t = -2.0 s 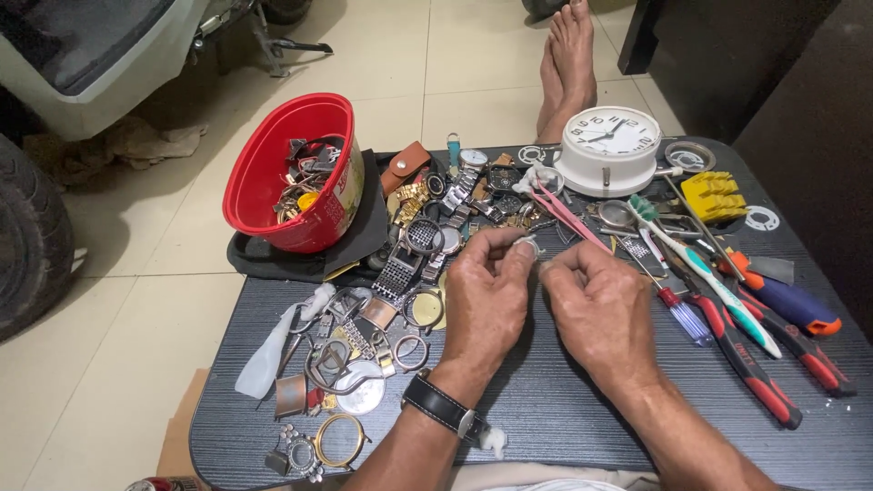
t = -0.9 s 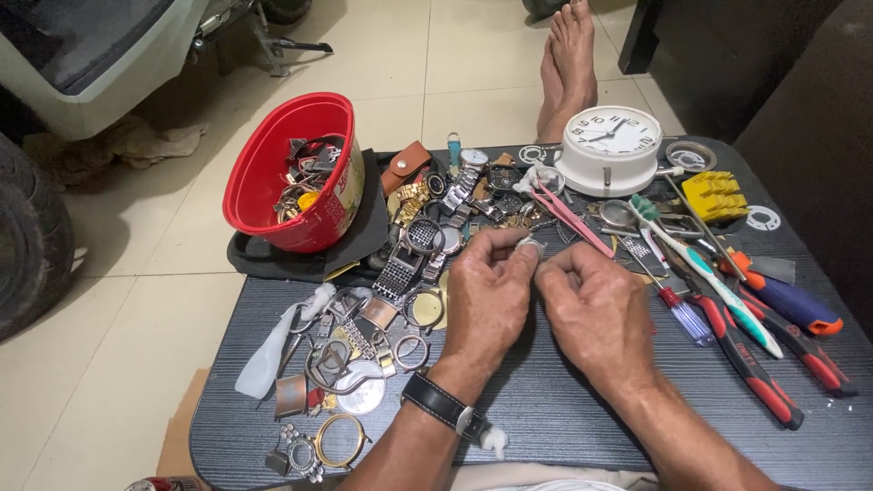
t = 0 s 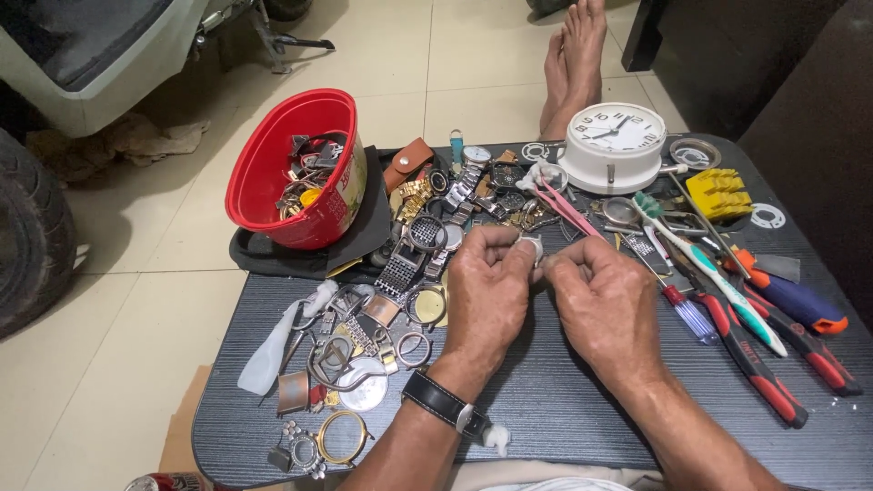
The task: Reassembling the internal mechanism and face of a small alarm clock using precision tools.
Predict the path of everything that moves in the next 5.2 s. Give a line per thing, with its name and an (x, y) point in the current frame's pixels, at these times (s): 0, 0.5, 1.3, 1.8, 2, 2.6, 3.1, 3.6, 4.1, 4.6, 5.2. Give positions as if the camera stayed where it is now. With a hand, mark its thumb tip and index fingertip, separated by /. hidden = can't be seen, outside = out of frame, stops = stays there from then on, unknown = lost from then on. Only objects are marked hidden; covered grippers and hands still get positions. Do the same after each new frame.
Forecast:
left hand: (524, 245)/(515, 235) (523, 253)/(530, 223) (503, 190)/(502, 208) (467, 174)/(465, 174) (499, 188)/(498, 190) (488, 203)/(488, 203) (494, 204)/(487, 214) (497, 202)/(480, 196) (495, 182)/(496, 176) (459, 134)/(465, 136) (522, 179)/(523, 183)
right hand: (556, 266)/(551, 276) (577, 255)/(567, 240) (559, 266)/(548, 251) (561, 266)/(551, 253) (561, 266)/(550, 251) (562, 265)/(550, 251) (560, 265)/(548, 251) (560, 266)/(549, 251) (561, 266)/(550, 252) (561, 265)/(550, 250) (564, 245)/(553, 248)

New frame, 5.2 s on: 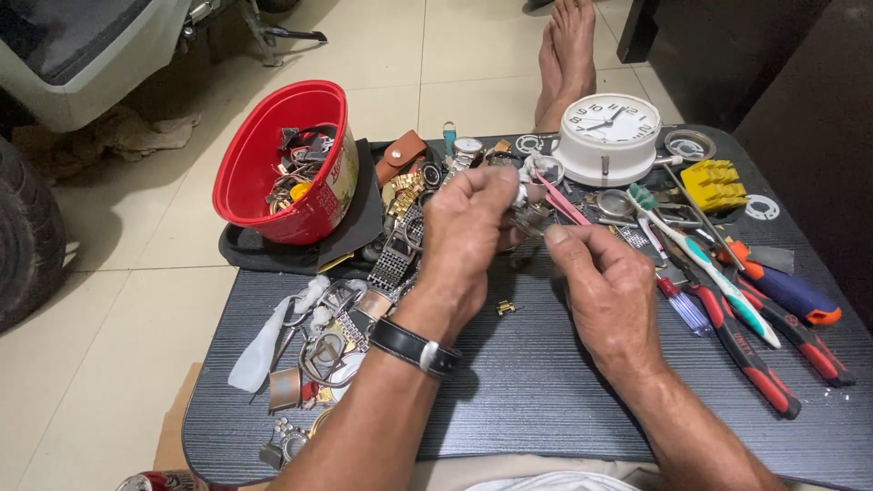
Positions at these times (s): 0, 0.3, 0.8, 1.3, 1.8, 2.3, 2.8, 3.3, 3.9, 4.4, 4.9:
small wristwatch with thin metal band: (525, 211) (536, 206) (549, 225) (521, 243) (534, 231) (553, 234) (564, 250) (533, 251) hidden hidden hidden
left hand: (512, 171)/(514, 176) (538, 195)/(524, 178) (545, 231)/(541, 213) (512, 223)/(507, 212) (520, 210)/(520, 201) (517, 256)/(539, 221) (512, 251)/(516, 231) (535, 268)/(531, 275) (527, 267)/(535, 241) (535, 281)/(545, 276) (537, 277)/(538, 259)
right hand: (555, 238)/(545, 242) (534, 250)/(542, 250) (544, 262)/(536, 270) (611, 251)/(606, 235) (529, 279)/(556, 228) (596, 253)/(584, 236) (627, 213)/(551, 223) (559, 258)/(532, 231) (553, 269)/(532, 252) (568, 286)/(556, 272) (552, 281)/(543, 249)

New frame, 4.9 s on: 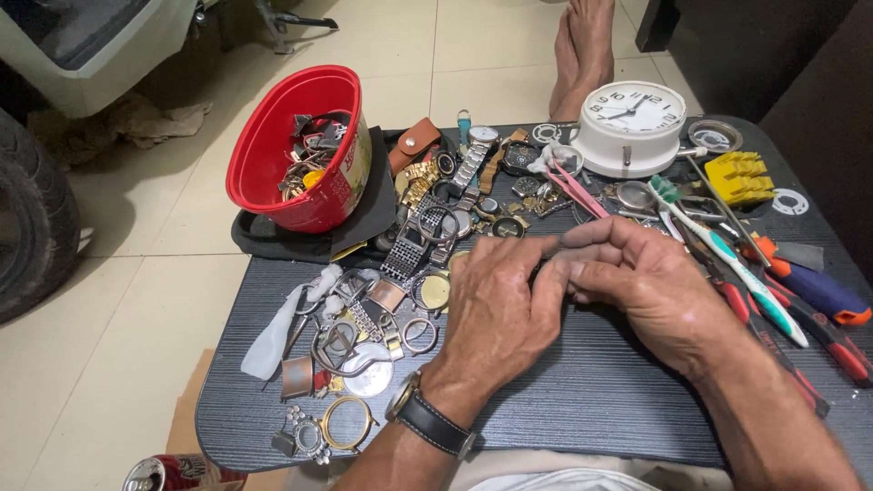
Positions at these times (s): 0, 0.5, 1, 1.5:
left hand: (560, 268)/(559, 250) (543, 261)/(542, 272) (520, 244)/(528, 247) (532, 245)/(530, 244)
right hand: (573, 273)/(563, 240) (564, 248)/(566, 228) (572, 231)/(570, 214) (574, 234)/(585, 233)

